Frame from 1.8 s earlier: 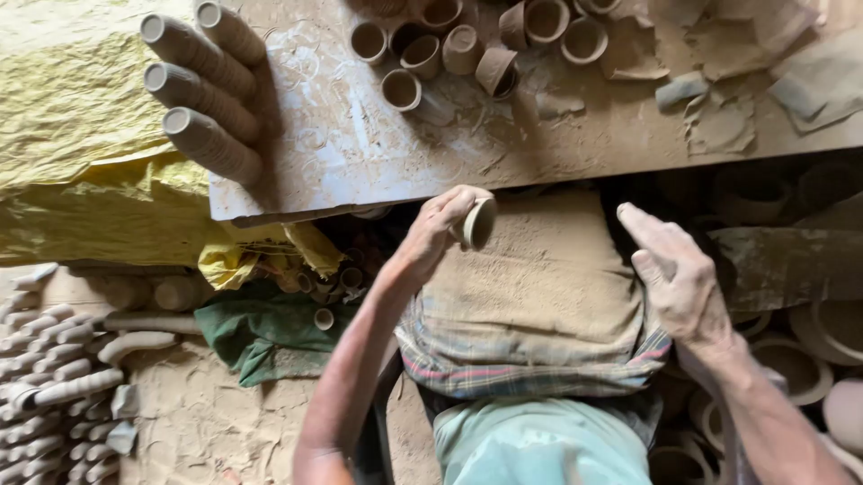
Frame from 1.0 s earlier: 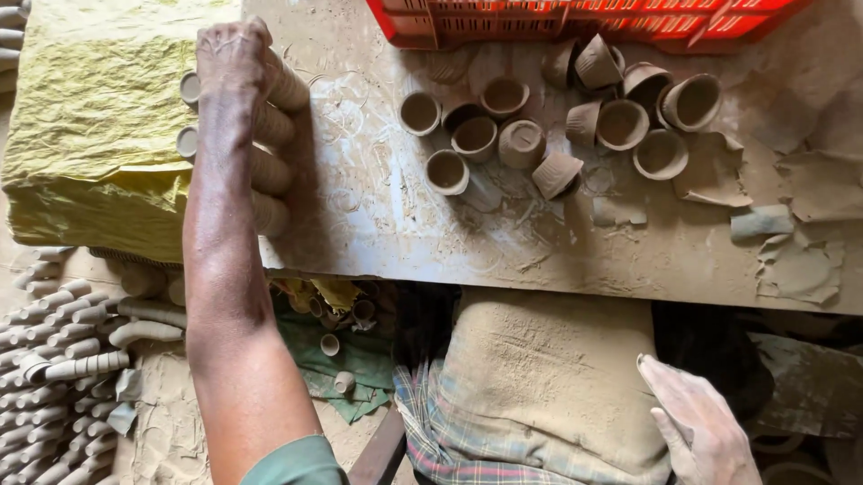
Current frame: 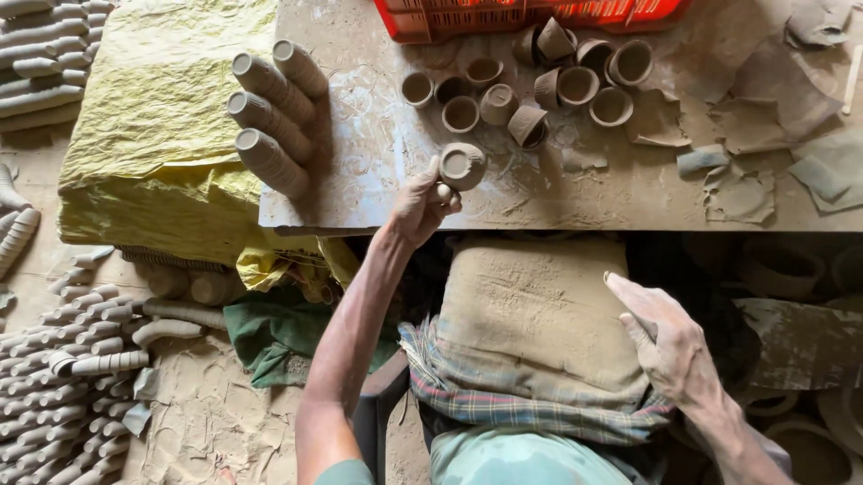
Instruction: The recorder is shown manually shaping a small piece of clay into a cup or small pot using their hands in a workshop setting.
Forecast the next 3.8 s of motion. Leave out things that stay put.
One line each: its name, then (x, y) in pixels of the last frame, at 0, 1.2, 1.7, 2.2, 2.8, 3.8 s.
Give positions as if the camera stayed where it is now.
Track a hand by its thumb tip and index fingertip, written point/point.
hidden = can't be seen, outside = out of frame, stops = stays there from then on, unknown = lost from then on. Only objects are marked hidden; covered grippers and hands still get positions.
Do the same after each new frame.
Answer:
small clay cup: (461, 164) (358, 352) (338, 325) hidden hidden hidden
small clay cup: (417, 89) (417, 89) (417, 89) (417, 89) (425, 108) (557, 249)
left hand: (431, 158)/(450, 171) (373, 344)/(366, 347) (367, 325)/(358, 320) (354, 238)/(352, 226) (416, 116)/(424, 126) (525, 239)/(532, 263)

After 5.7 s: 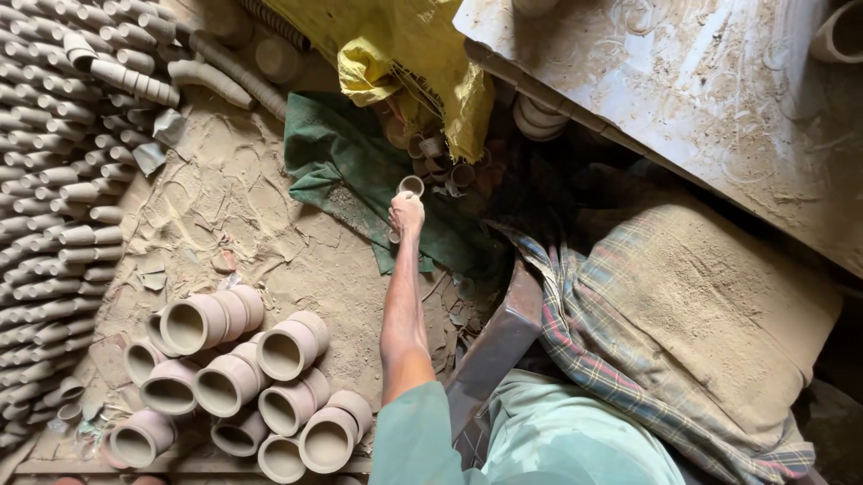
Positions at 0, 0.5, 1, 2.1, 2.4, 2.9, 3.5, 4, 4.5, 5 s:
left hand: (415, 194)/(413, 191) (664, 98)/(679, 74) outside (800, 179)/(798, 199) (816, 213)/(823, 206) (857, 252)/outside outside (845, 275)/outside (846, 322)/outside (832, 325)/outside

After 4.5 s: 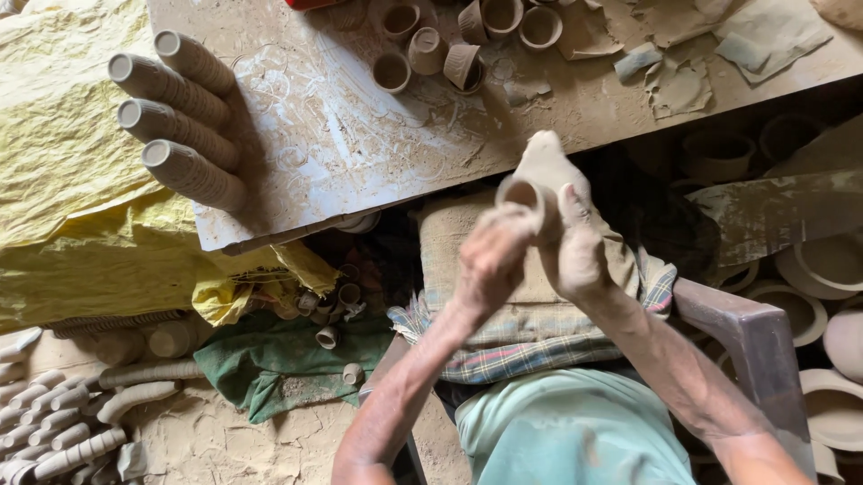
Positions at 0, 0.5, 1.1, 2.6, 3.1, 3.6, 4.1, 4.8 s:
small clay cup: (523, 206) (542, 216) (510, 185) (515, 189) (492, 179) (531, 208) (502, 167) (513, 195)
dusty piece of sandpaper: (549, 179) (541, 176) (530, 205) (535, 160) (523, 182) (543, 174) (529, 170) (539, 176)
left hand: (526, 226)/(534, 216) (534, 228)/(550, 219) (508, 211)/(513, 209) (524, 209)/(526, 201) (510, 204)/(517, 193) (532, 232)/(544, 223) (502, 193)/(512, 185) (504, 202)/(510, 195)
right hand: (573, 187)/(536, 165) (580, 168)/(533, 150) (542, 233)/(544, 171) (541, 179)/(520, 131) (551, 173)/(528, 129) (572, 156)/(534, 140) (538, 206)/(533, 133) (560, 164)/(535, 150)

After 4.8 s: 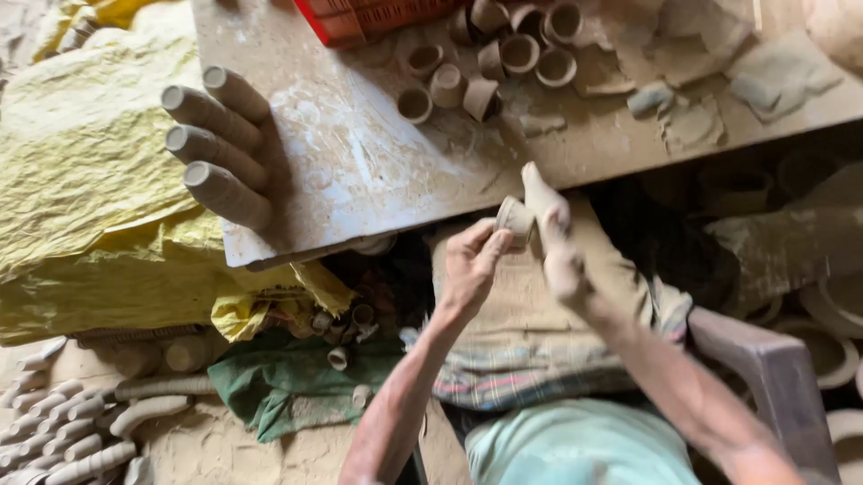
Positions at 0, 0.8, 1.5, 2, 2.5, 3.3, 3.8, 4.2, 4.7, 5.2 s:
small clay cup: (515, 222) (498, 198) (525, 222) (508, 199) (505, 197) (500, 213) (514, 213) (516, 215) (513, 199) (538, 237)
dusty piece of sandpaper: (541, 205) (552, 211) (545, 197) (568, 212) (564, 205) (557, 195) (536, 199) (555, 216) (546, 230) (549, 218)
left hand: (506, 229)/(513, 223) (500, 218)/(502, 205) (515, 233)/(529, 222) (500, 218)/(514, 203) (508, 226)/(513, 218) (497, 224)/(510, 214) (501, 225)/(513, 216) (511, 232)/(524, 220) (524, 238)/(534, 223) (528, 264)/(546, 246)
right hand: (560, 194)/(537, 180) (515, 248)/(512, 197) (563, 186)/(526, 169) (532, 246)/(528, 204) (518, 219)/(509, 177) (514, 228)/(511, 185) (555, 221)/(520, 209) (591, 196)/(546, 183) (571, 203)/(523, 194) (583, 196)/(535, 186)

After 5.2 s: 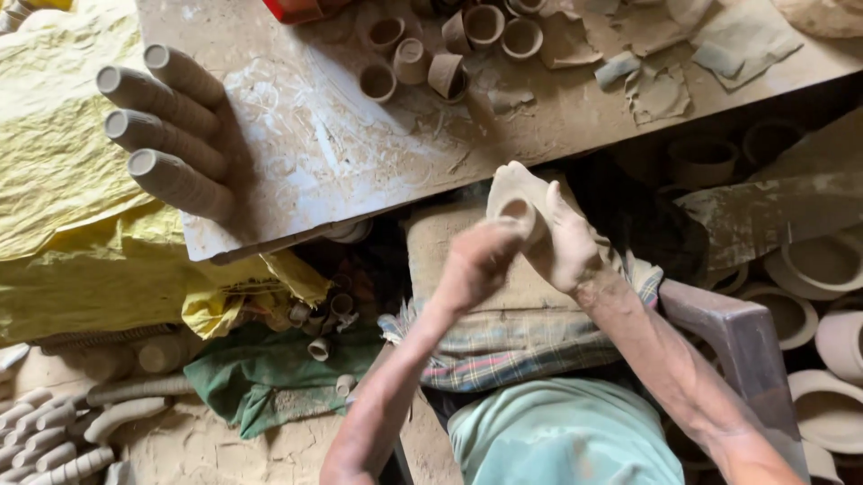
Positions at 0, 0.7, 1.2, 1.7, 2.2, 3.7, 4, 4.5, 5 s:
small clay cup: (516, 218) (488, 194) (483, 196) (476, 189) (453, 184) (503, 202) (481, 198) (476, 186) (462, 181)
dusty piece of sandpaper: (527, 198) (521, 206) (525, 199) (516, 205) (522, 195) (502, 176) (516, 189) (521, 187) (525, 182)
left hand: (508, 246)/(525, 227) (487, 220)/(490, 198) (479, 211)/(486, 194) (477, 212)/(479, 193) (461, 203)/(461, 187) (492, 223)/(500, 193) (480, 210)/(486, 193) (475, 206)/(479, 188) (476, 209)/(478, 195)
right hand: (560, 174)/(512, 166) (551, 181)/(504, 171) (533, 204)/(510, 195) (514, 221)/(504, 170) (482, 220)/(476, 179) (523, 159)/(485, 156) (537, 165)/(500, 154) (528, 184)/(509, 172) (488, 212)/(486, 164)

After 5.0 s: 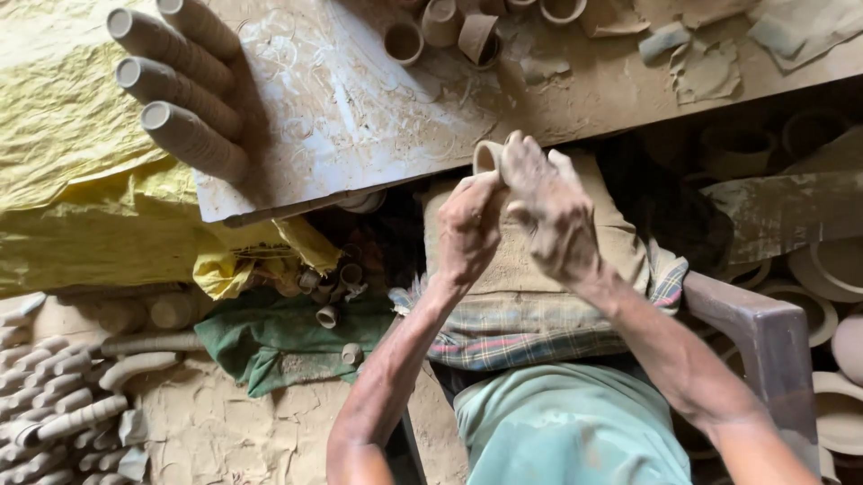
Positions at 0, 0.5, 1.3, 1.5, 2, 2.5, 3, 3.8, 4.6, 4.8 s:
small clay cup: (489, 162) (527, 181) (518, 182) (514, 184) (502, 179) (524, 194) (532, 197) (533, 219) (565, 228) (559, 234)
dusty piece of sandpaper: (558, 166) (541, 148) (549, 154) (545, 164) (565, 176) (568, 180) (573, 182) (597, 215) (596, 234) (592, 237)
left hand: (503, 192)/(506, 177) (524, 210)/(529, 192) (522, 206)/(540, 201) (516, 209)/(526, 203) (471, 178)/(501, 169) (507, 208)/(513, 193) (505, 196)/(540, 184) (550, 254)/(519, 178) (554, 248)/(543, 198) (517, 215)/(512, 207)
right hand: (518, 196)/(517, 145) (555, 147)/(532, 157) (551, 158)/(535, 158) (559, 165)/(529, 146) (602, 150)/(563, 135) (592, 158)/(555, 136) (624, 160)/(568, 121) (591, 162)/(591, 173) (551, 178)/(553, 192) (546, 182)/(550, 199)

